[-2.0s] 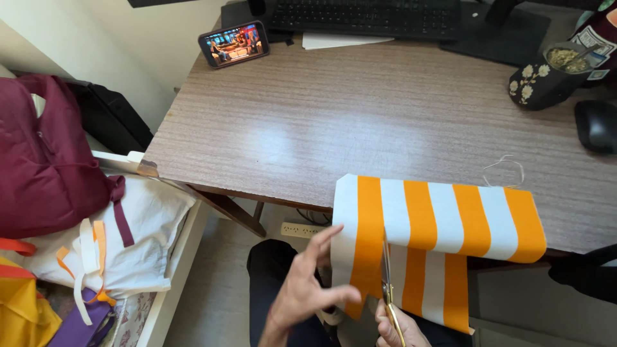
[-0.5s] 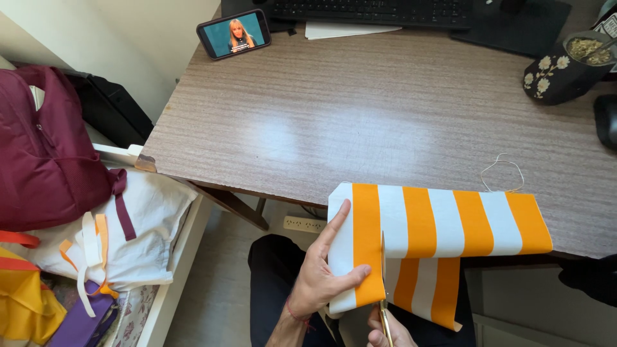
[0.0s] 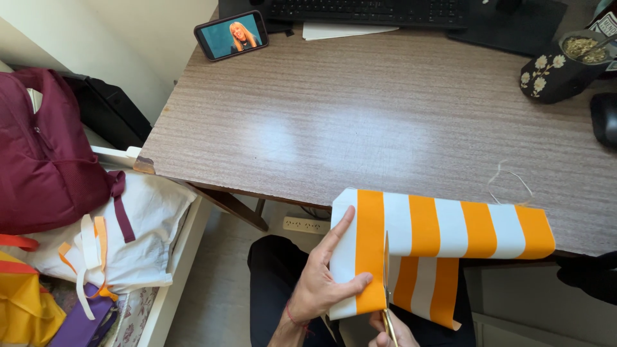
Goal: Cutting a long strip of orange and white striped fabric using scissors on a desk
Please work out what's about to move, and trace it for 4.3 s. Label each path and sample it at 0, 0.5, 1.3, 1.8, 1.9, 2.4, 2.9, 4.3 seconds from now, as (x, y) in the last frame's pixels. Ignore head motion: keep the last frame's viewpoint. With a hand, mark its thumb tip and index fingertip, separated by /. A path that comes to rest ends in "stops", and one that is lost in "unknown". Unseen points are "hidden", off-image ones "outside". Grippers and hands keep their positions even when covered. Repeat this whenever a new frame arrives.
gold-handled scissors: (387, 299) (386, 295) (390, 291) (391, 290) (394, 289) (393, 288) (395, 288) (396, 284)
orange and white striped fabric sheet: (449, 237) (451, 238) (454, 240) (451, 244) (452, 247) (451, 246) (450, 251) (448, 252)
left hand: (371, 275)/(352, 208) (372, 277)/(352, 211) (374, 287)/(358, 219) (373, 297)/(361, 229) (376, 302)/(363, 232) (375, 301)/(361, 232) (378, 305)/(363, 235) (378, 310)/(363, 241)
right hand: (380, 332)/(363, 315) (373, 328)/(362, 300) (377, 326)/(364, 295) (381, 326)/(363, 288) stops

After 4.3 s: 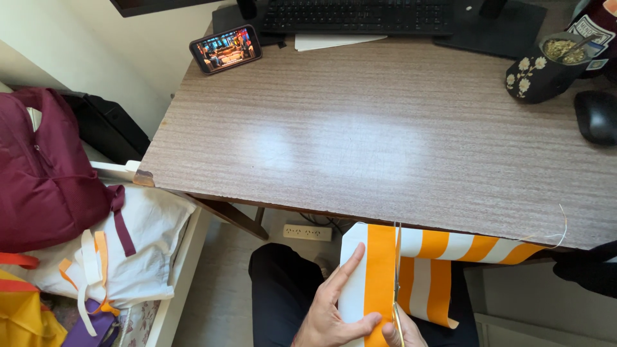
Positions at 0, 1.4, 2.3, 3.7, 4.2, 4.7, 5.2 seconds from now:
gold-handled scissors: (396, 287) (401, 241) (384, 114) (379, 101) (367, 112) (369, 100) (416, 75)
orange and white striped fabric sheet: (445, 253) (453, 227) (438, 139) (413, 166) stops
narrow orange and white fabric strip: hidden hidden (356, 126) (269, 140) (259, 96) stops
left hand: (379, 313)/(361, 245) (384, 284)/(364, 210) (368, 135)/(350, 75) (271, 154)/(285, 130) (287, 103)/(285, 85) (309, 123)/(309, 105) (323, 239)/(321, 231)
right hand: (385, 324)/(362, 288) (386, 279)/(370, 254) (371, 135)/(355, 130) (368, 122)/(374, 140) (358, 138)/(355, 148) (373, 137)/(375, 118) (400, 104)/(406, 93)

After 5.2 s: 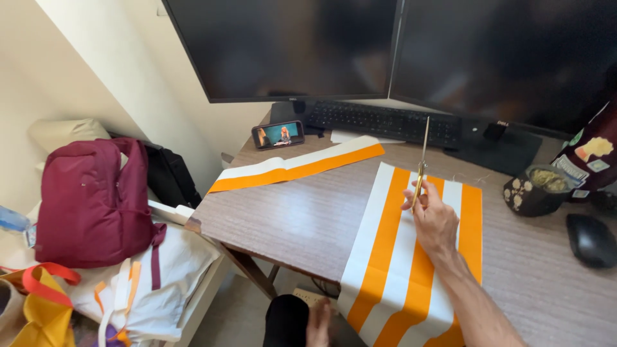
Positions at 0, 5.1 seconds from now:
gold-handled scissors: (421, 171) (390, 92)
orange and white striped fabric sheet: (415, 255) (398, 197)
left hand: (326, 304)/(326, 296) (349, 279)/(351, 266)
right hand: (407, 191)/(414, 183) (404, 103)/(407, 94)

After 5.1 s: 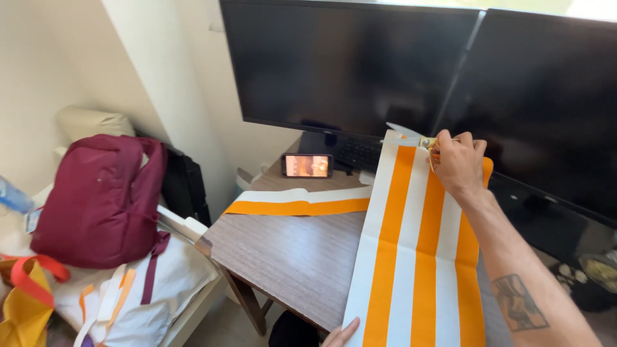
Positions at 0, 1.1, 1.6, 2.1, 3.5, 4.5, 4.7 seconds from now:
gold-handled scissors: (424, 142) hidden hidden outside outside outside outside
orange and white striped fabric sheet: (419, 253) (417, 265) (414, 262) (413, 270) (415, 278) stops
left hand: (354, 335)/(356, 319) outside outside outside outside outside outside

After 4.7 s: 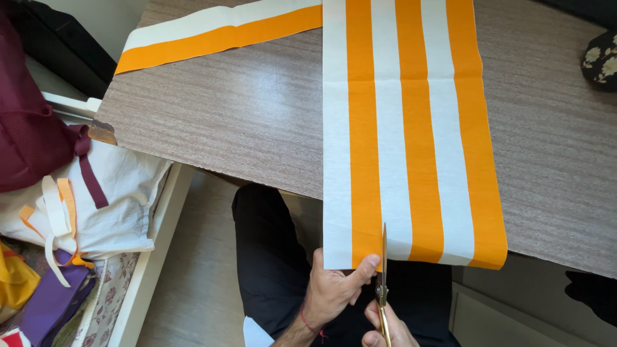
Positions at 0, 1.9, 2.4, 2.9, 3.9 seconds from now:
orange and white striped fabric sheet: (405, 114) (404, 121) (405, 124) (403, 129) (402, 135)
left hand: (376, 255)/(368, 278) (369, 278)/(370, 270) (368, 281)/(361, 278) (368, 285)/(357, 286) (366, 290)/(350, 293)
right hand: (365, 329)/(369, 320) (367, 324)/(359, 303) unknown

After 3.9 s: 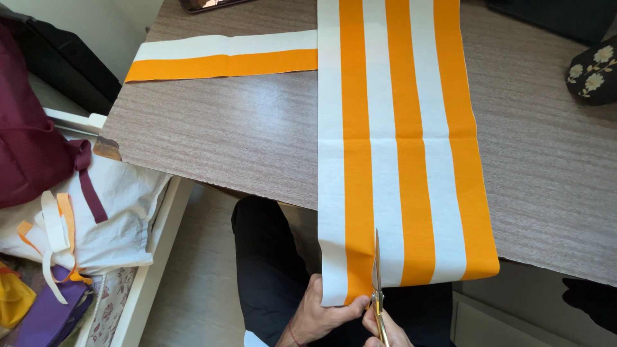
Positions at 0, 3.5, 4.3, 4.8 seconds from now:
orange and white striped fabric sheet: (398, 147) (414, 168) (421, 177) (422, 179)
left hand: (368, 300)/(352, 304) (380, 285)/(364, 228) (382, 296)/(366, 239) (382, 300)/(367, 242)
right hand: (363, 331)/(363, 321) (381, 340)/(364, 297) unknown

